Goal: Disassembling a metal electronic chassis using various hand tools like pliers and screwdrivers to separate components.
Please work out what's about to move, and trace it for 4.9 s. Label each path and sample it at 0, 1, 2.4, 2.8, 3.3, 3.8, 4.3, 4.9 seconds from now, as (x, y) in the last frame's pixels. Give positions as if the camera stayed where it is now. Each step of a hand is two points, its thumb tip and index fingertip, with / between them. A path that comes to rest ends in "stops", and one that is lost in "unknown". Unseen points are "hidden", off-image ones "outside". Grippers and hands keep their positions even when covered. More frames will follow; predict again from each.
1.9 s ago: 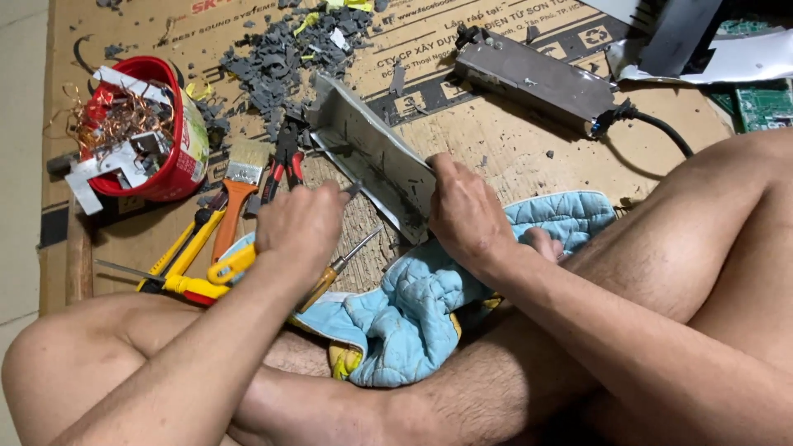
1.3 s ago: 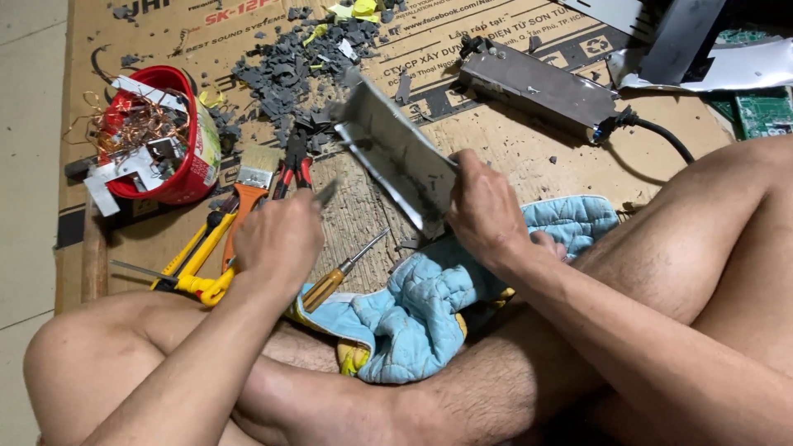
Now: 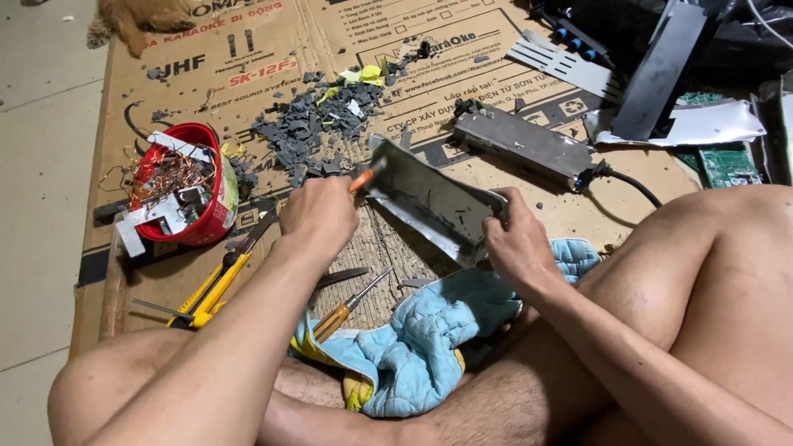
open silver metal casing: (434, 202) (432, 202) (417, 166) (455, 132) (444, 177) (426, 221) (415, 219) (423, 207)
orange-handled paintbrush: (362, 181) (416, 223) (406, 195) (431, 226) (442, 204) (394, 194) (339, 187) (391, 179)
left hand: (346, 211)/(355, 204) (397, 235)/(402, 230) (387, 188)/(393, 199) (417, 274)/(422, 271) (427, 229)/(433, 237) (376, 214)/(382, 215) (341, 208)/(339, 211) (381, 184)/(392, 192)
right hand: (496, 223)/(490, 199) (503, 228)/(495, 205) (492, 225)/(487, 191) (503, 214)/(512, 180) (492, 232)/(496, 206) (485, 242)/(477, 216) (481, 241)/(470, 219) (487, 234)/(474, 215)

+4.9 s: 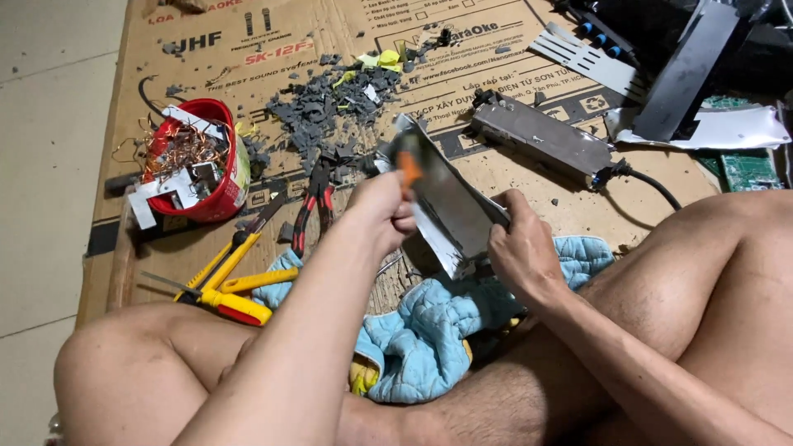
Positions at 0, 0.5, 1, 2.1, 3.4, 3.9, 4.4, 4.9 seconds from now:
open silver metal casing: (440, 198) (448, 149) (444, 157) (386, 185) (435, 251) (436, 247) (435, 221) (460, 239)
orange-handled paintbrush: (408, 168) (340, 125) (347, 151) (369, 177) (373, 209) (296, 194) stops
wooden-handled screwdriver: (388, 264) (388, 264) (388, 264) (388, 264) (388, 264) (388, 264) (388, 264) (351, 269)
left hand: (397, 173)/(409, 182) (340, 152)/(340, 147) (346, 177)/(343, 176) (397, 245)/(348, 209) (388, 235)/(385, 246) (336, 284)/(335, 272) (319, 262)/(325, 253) (359, 291)/(356, 279)
right hand: (504, 228)/(491, 209) (469, 229)/(470, 226) (466, 236)/(458, 228) (456, 254)/(448, 262) (464, 264)/(463, 254) (464, 255)/(466, 250) (445, 236)/(448, 232) (468, 235)/(482, 228)

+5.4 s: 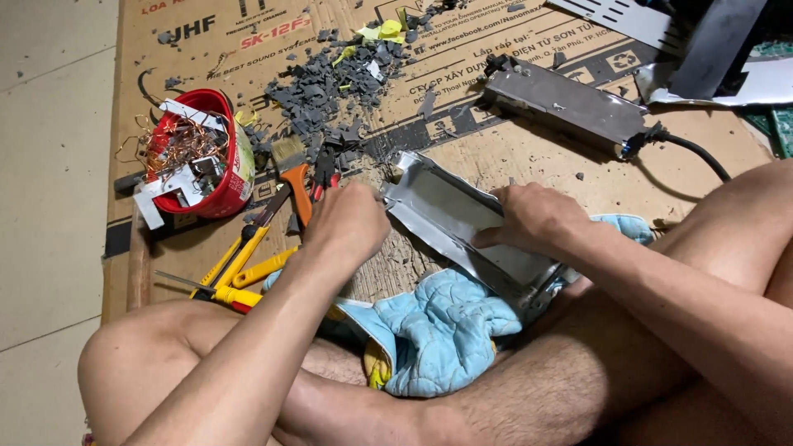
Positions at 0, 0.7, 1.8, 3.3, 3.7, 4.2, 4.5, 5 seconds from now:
open silver metal casing: (471, 229) (463, 229) (455, 224) (452, 224) (449, 224) (451, 224) stops
left hand: (375, 220)/(383, 219) (387, 219)/(394, 237) (361, 210)/(363, 212) (382, 223)/(385, 231) (367, 233)/(367, 230) (364, 225)/(368, 229) (375, 225)/(377, 234) (366, 212)/(367, 217)

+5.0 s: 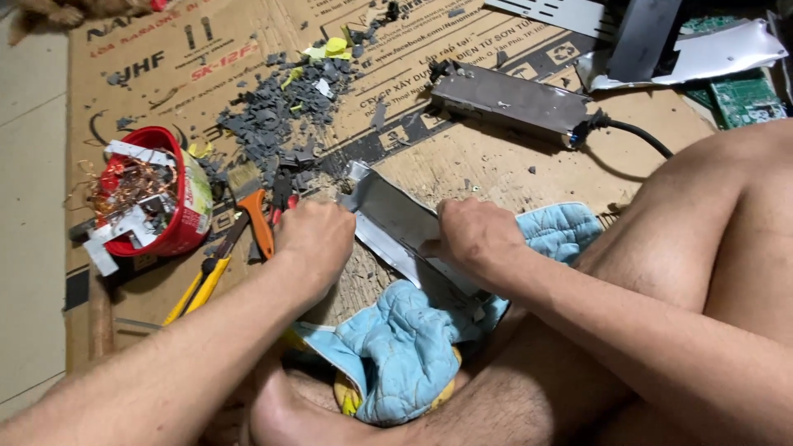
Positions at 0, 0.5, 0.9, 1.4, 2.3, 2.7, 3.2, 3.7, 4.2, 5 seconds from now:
open silver metal casing: (411, 235) (408, 237) (411, 235) (406, 221) (410, 224) (406, 226) (410, 224) (408, 225) (405, 225) (411, 218)
left hand: (324, 234)/(328, 238) (352, 273)/(358, 283) (398, 286)/(377, 266) (403, 256)/(395, 255) (408, 257)/(392, 249) (414, 267)/(395, 250) (398, 252)/(380, 238) (400, 253)/(383, 244) (398, 256)/(382, 245) (392, 241)/(379, 233)
right hand: (421, 249)/(449, 232) (421, 244)/(449, 231) (419, 238)/(451, 231) (432, 243)/(451, 227) (445, 241)/(452, 232) (426, 251)/(450, 229) (436, 248)/(453, 232) (427, 255)/(451, 234) (429, 251)/(451, 228) (445, 238)/(452, 222)

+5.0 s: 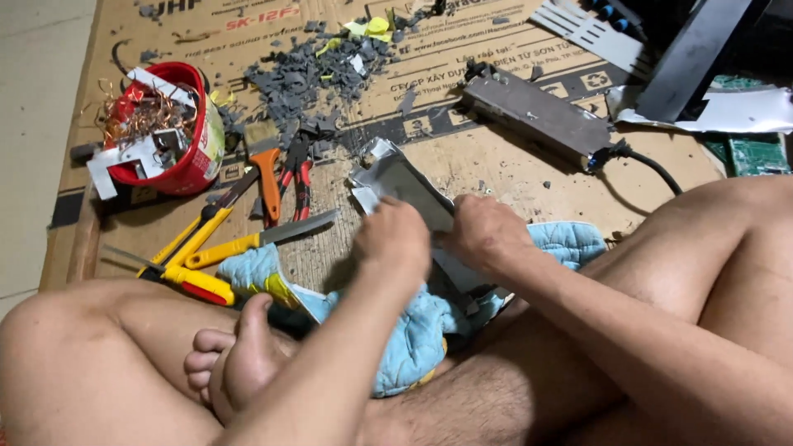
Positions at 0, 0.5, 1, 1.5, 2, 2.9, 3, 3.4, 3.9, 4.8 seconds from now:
open silver metal casing: (421, 208) (424, 217) (417, 179) (416, 180) (416, 179) (412, 173) (412, 171) (412, 169) (411, 166) (404, 182)
wooden-handled screwdriver: hidden (414, 226) (400, 242) hidden hidden hidden hidden hidden hidden hidden
left hand: (399, 227)/(386, 218) (414, 270)/(408, 275) (400, 265)/(395, 240) (404, 277)/(404, 267) (412, 284)/(411, 270) (414, 247)/(413, 245) (411, 229)/(408, 225) (393, 225)/(394, 226) (399, 225)/(398, 231) (385, 225)/(389, 234)
right hand: (452, 234)/(460, 220) (445, 223)/(457, 219) (440, 205)/(446, 184) (436, 209)/(447, 187) (421, 217)/(448, 183) (420, 216)/(444, 184) (422, 212)/(446, 183) (420, 215)/(443, 183) (414, 212)/(443, 183) (425, 231)/(438, 194)

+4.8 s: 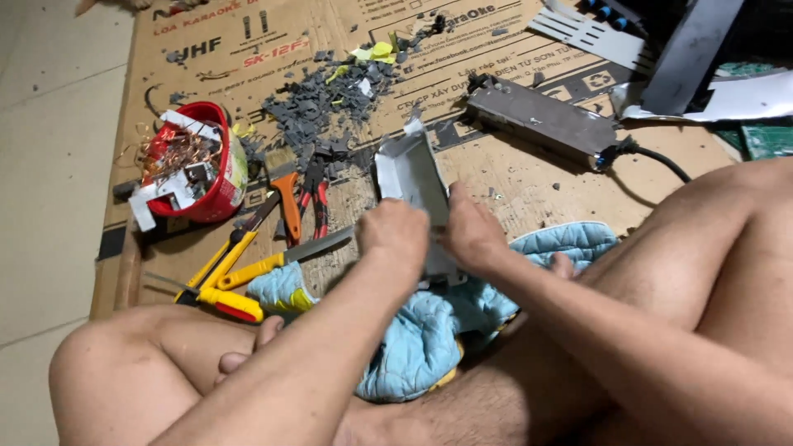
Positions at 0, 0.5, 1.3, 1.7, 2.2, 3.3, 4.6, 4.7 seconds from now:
left hand: (399, 234)/(404, 243) (412, 268)/(413, 271) (427, 248)/(426, 253) (427, 259)/(422, 264) (416, 257)/(411, 246) (428, 247)/(413, 238) (426, 272)/(410, 250) (416, 273)/(402, 253)

